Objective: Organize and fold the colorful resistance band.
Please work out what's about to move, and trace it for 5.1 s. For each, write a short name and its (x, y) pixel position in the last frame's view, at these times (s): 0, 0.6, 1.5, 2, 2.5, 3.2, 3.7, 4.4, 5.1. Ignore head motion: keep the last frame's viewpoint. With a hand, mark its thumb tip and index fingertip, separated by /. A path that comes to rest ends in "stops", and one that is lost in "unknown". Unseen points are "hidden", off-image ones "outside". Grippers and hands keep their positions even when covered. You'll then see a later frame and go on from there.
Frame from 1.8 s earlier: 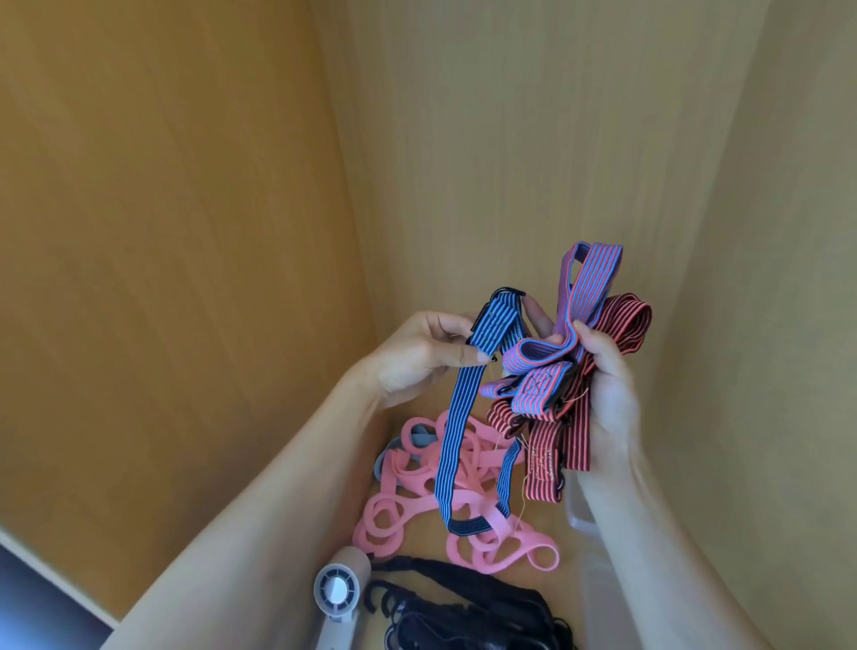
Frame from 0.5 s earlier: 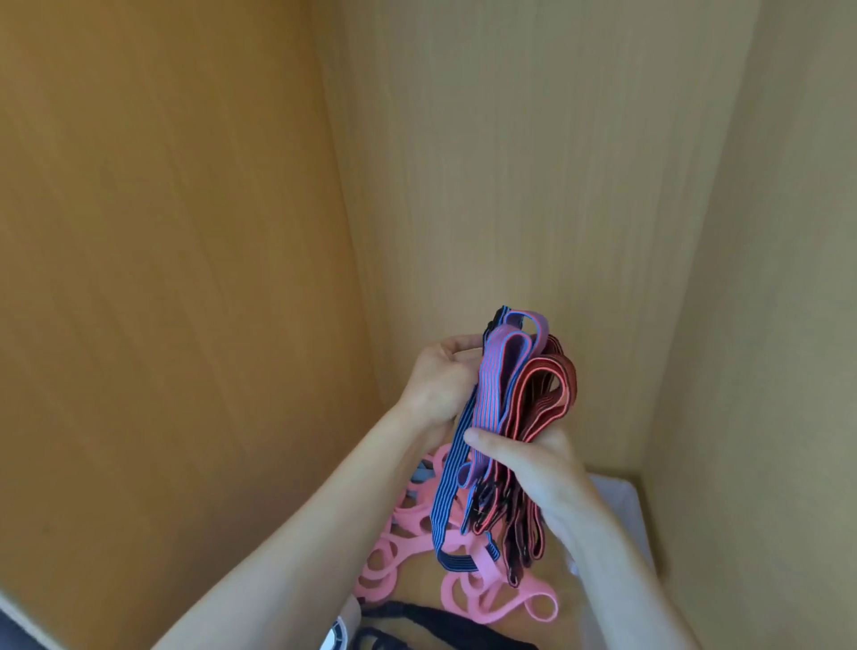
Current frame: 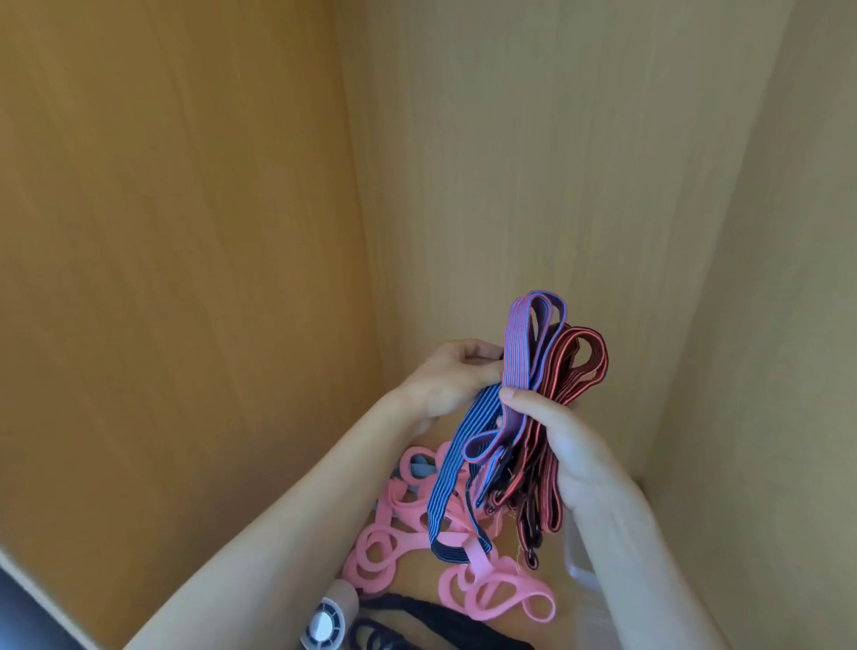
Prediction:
blue striped resistance band: (462, 442) (491, 406) (501, 434) (502, 455) (503, 476) (516, 488) (489, 438) (455, 439) (487, 443)
bunch of red and purple striped bands: (536, 409) (589, 375) (600, 390) (602, 407) (604, 424) (607, 444) (569, 396) (565, 421) (544, 410)
pile of pink resistance bands: (428, 529) (428, 529) (457, 535) (444, 525) (427, 512) (407, 494) (366, 480) stops
left hand: (511, 367)/(511, 366) (464, 503)/(460, 492) (464, 530)/(458, 537) (401, 477)/(437, 491) (382, 478)/(396, 457) (392, 446)/(397, 453) (500, 446)/(511, 448) (455, 447)/(466, 445) (478, 368)/(491, 352)
right hand: (498, 404)/(485, 389) (560, 337)/(542, 338) (572, 350)/(555, 351) unknown

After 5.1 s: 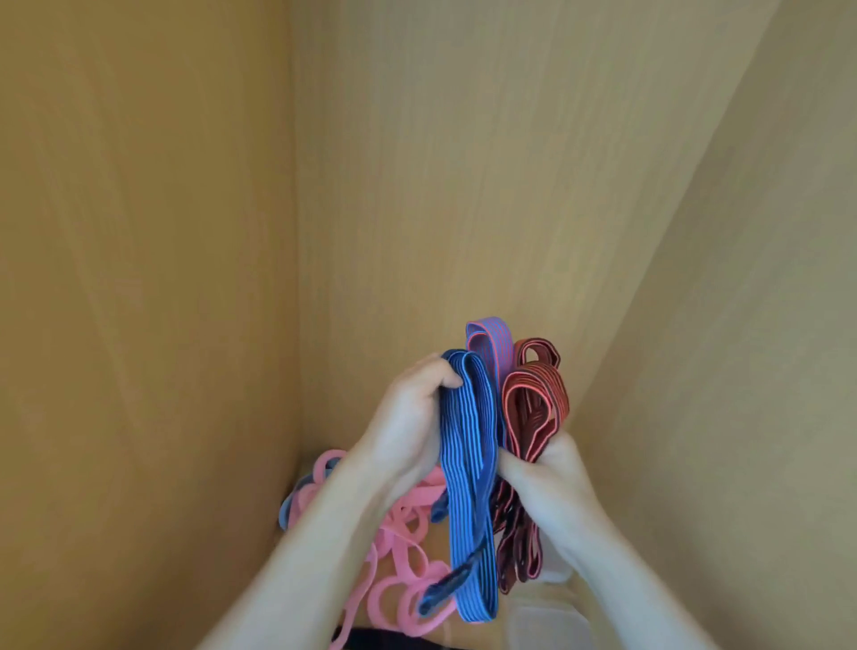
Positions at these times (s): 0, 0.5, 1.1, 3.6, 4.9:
blue striped resistance band: (467, 469) (469, 488) (534, 438) (490, 468) (442, 509)
bunch of red and purple striped bands: (525, 429) (517, 460) (582, 431) (536, 452) (477, 492)
pile of pink resistance bands: (395, 536) (395, 536) (363, 526) (374, 503) (341, 484)
left hand: (461, 385)/(475, 367) (482, 386)/(489, 376) (427, 562)/(431, 548) (318, 504)/(315, 504) (343, 478)/(338, 456)
right hand: (473, 446)/(471, 425) (450, 474)/(457, 440) (525, 425)/(527, 413) (479, 453)/(489, 435) (441, 485)/(451, 487)

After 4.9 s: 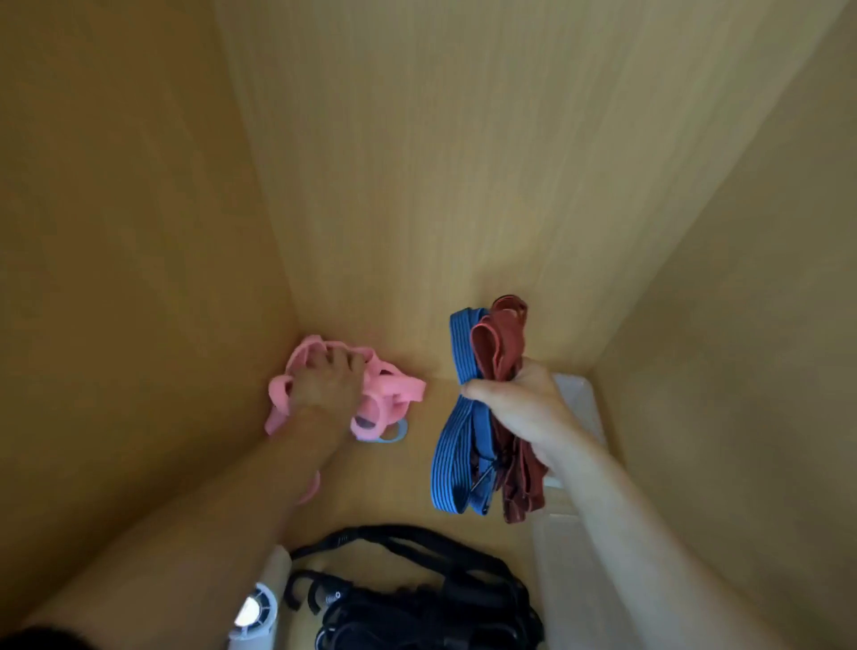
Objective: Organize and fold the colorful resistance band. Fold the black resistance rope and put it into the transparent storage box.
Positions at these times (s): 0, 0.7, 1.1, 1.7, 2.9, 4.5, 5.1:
blue striped resistance band: (463, 422) (444, 489) (441, 478) (450, 473) stops
bunch of red and purple striped bands: (506, 402) (461, 409) (461, 422) (468, 425) stops
pile of pink resistance bands: (348, 391) (338, 399) (336, 399) (336, 401) (344, 408) stops
pile of black hooked ropes: (422, 603) (422, 603) (422, 603) (422, 603) (409, 526) (425, 513) (430, 516)
transparent storage box: (576, 415) (576, 415) (576, 415) (576, 415) (576, 415) (560, 431) (582, 409)
left hand: (351, 384)/(344, 360) (368, 418)/(361, 399) (373, 438)/(362, 395) (389, 473)/(368, 395) (408, 582)/(411, 509) (411, 552)/(404, 488) (412, 563)/(404, 488)
right hand: (461, 395)/(474, 397) (420, 410)/(484, 394) (418, 430)/(492, 387) (467, 636)/(493, 542) (416, 580)/(442, 493) (541, 482)/(556, 465) (576, 466)/(574, 469)

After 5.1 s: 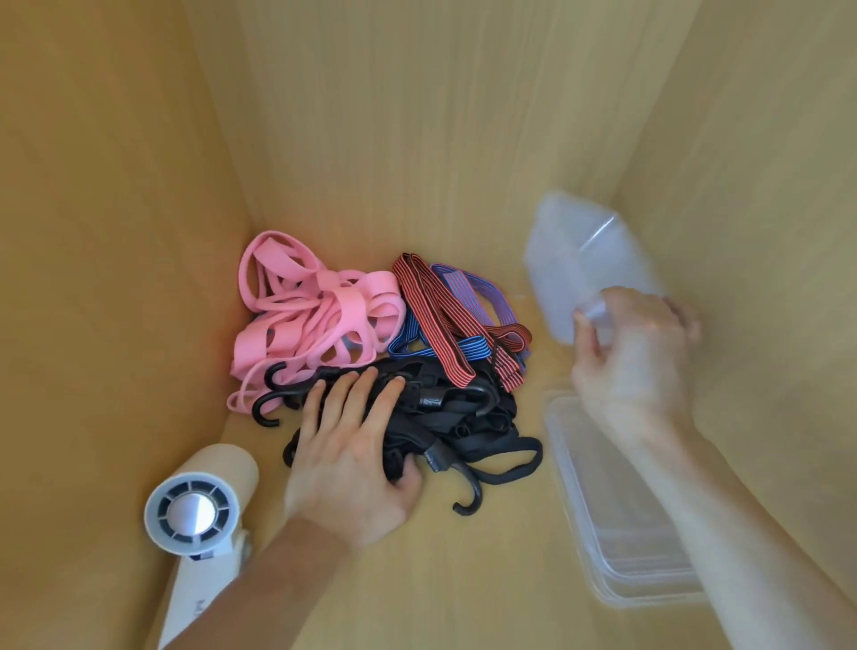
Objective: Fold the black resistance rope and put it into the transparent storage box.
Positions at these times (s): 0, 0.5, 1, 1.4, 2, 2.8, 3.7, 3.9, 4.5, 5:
black resistance rope with hooks: hidden hidden hidden hidden hidden hidden hidden (391, 400) (362, 360) (354, 298)
transparent storage box: (589, 265) (574, 345) (551, 463) (523, 607) stops
transparent box lid: (623, 503) (623, 503) (623, 503) (649, 501) (755, 494) (673, 433) (724, 427) (784, 400) stops

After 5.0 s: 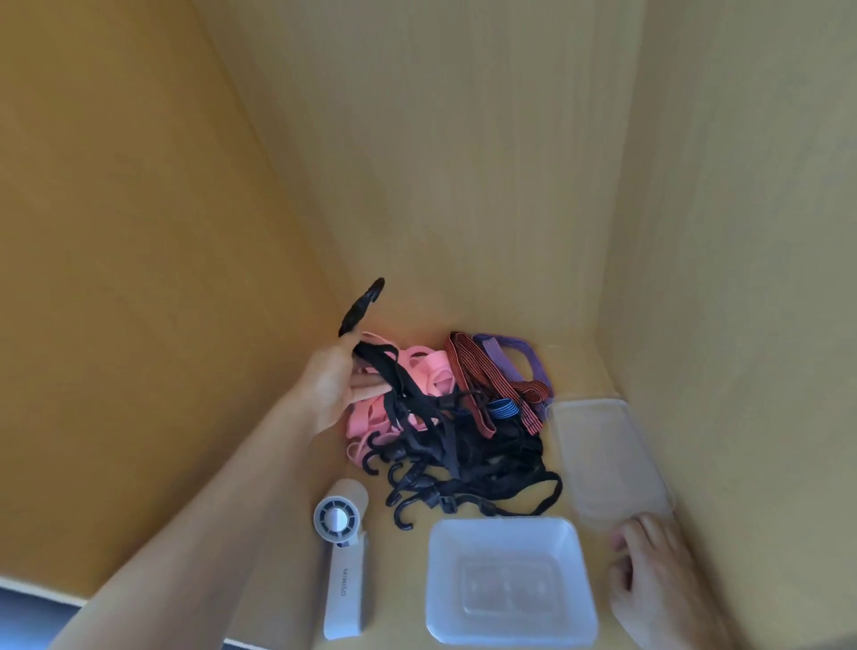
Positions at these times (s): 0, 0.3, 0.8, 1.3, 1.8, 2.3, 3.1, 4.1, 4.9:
black resistance rope with hooks: (408, 391) (394, 387) (405, 369) (407, 381) (445, 419) (453, 428) (493, 391) (453, 392) (460, 376)
left hand: (362, 333)/(379, 350) (343, 323)/(377, 349) (350, 299)/(346, 348) (353, 299)/(349, 353) (335, 286)/(327, 339) (365, 311)/(377, 323) (469, 421)/(466, 402) (465, 314)/(459, 350) (483, 336)/(480, 329)
right hand: (633, 570)/(626, 557) (639, 568)/(629, 556) (543, 432)/(530, 411) (431, 374)/(411, 366) (567, 356)/(555, 360) (566, 367)/(558, 367) (523, 315)/(508, 308) (463, 303)/(457, 322) (449, 253)/(437, 251)

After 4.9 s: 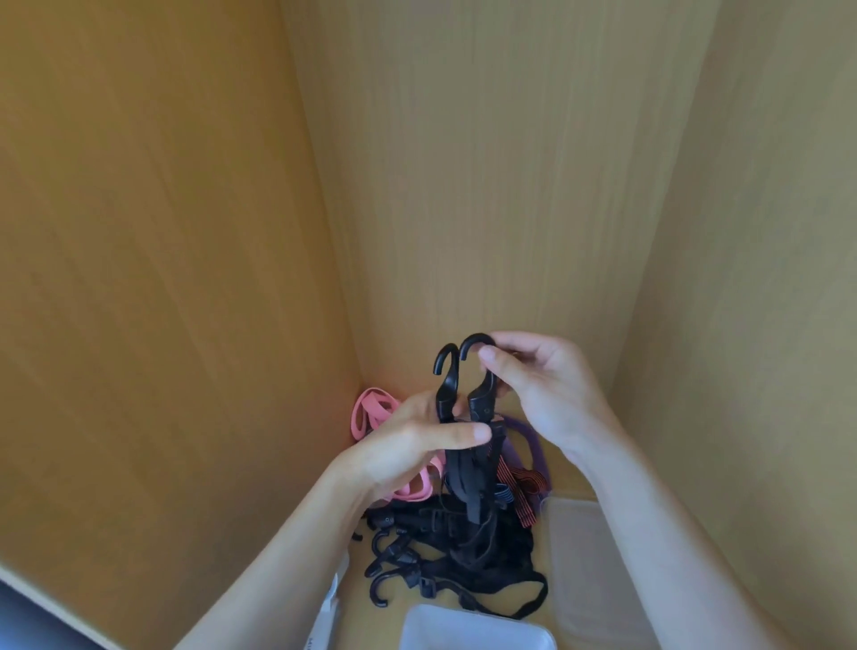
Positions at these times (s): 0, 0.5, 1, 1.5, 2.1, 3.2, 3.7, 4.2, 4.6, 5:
black resistance rope with hooks: (469, 462) (460, 464) (450, 499) (444, 448) (440, 412) (456, 355) (473, 364) (432, 355) (432, 374) (408, 376)
left hand: (496, 429)/(492, 418) (445, 363)/(430, 387) (427, 355)/(396, 362) (461, 368)/(465, 376) (473, 383)/(448, 346) (426, 424)/(400, 455) (399, 440)/(403, 436) (303, 333)/(364, 314) (345, 333)/(351, 359) (330, 307)/(346, 313)
right hand: (477, 348)/(467, 346) (484, 314)/(484, 312) (519, 310)/(522, 320) (496, 321)/(481, 332) (459, 290)/(459, 296) (572, 226)/(572, 224) (612, 257)/(610, 255) (558, 371)/(557, 371) (572, 364)/(574, 366) (535, 366)/(524, 370)

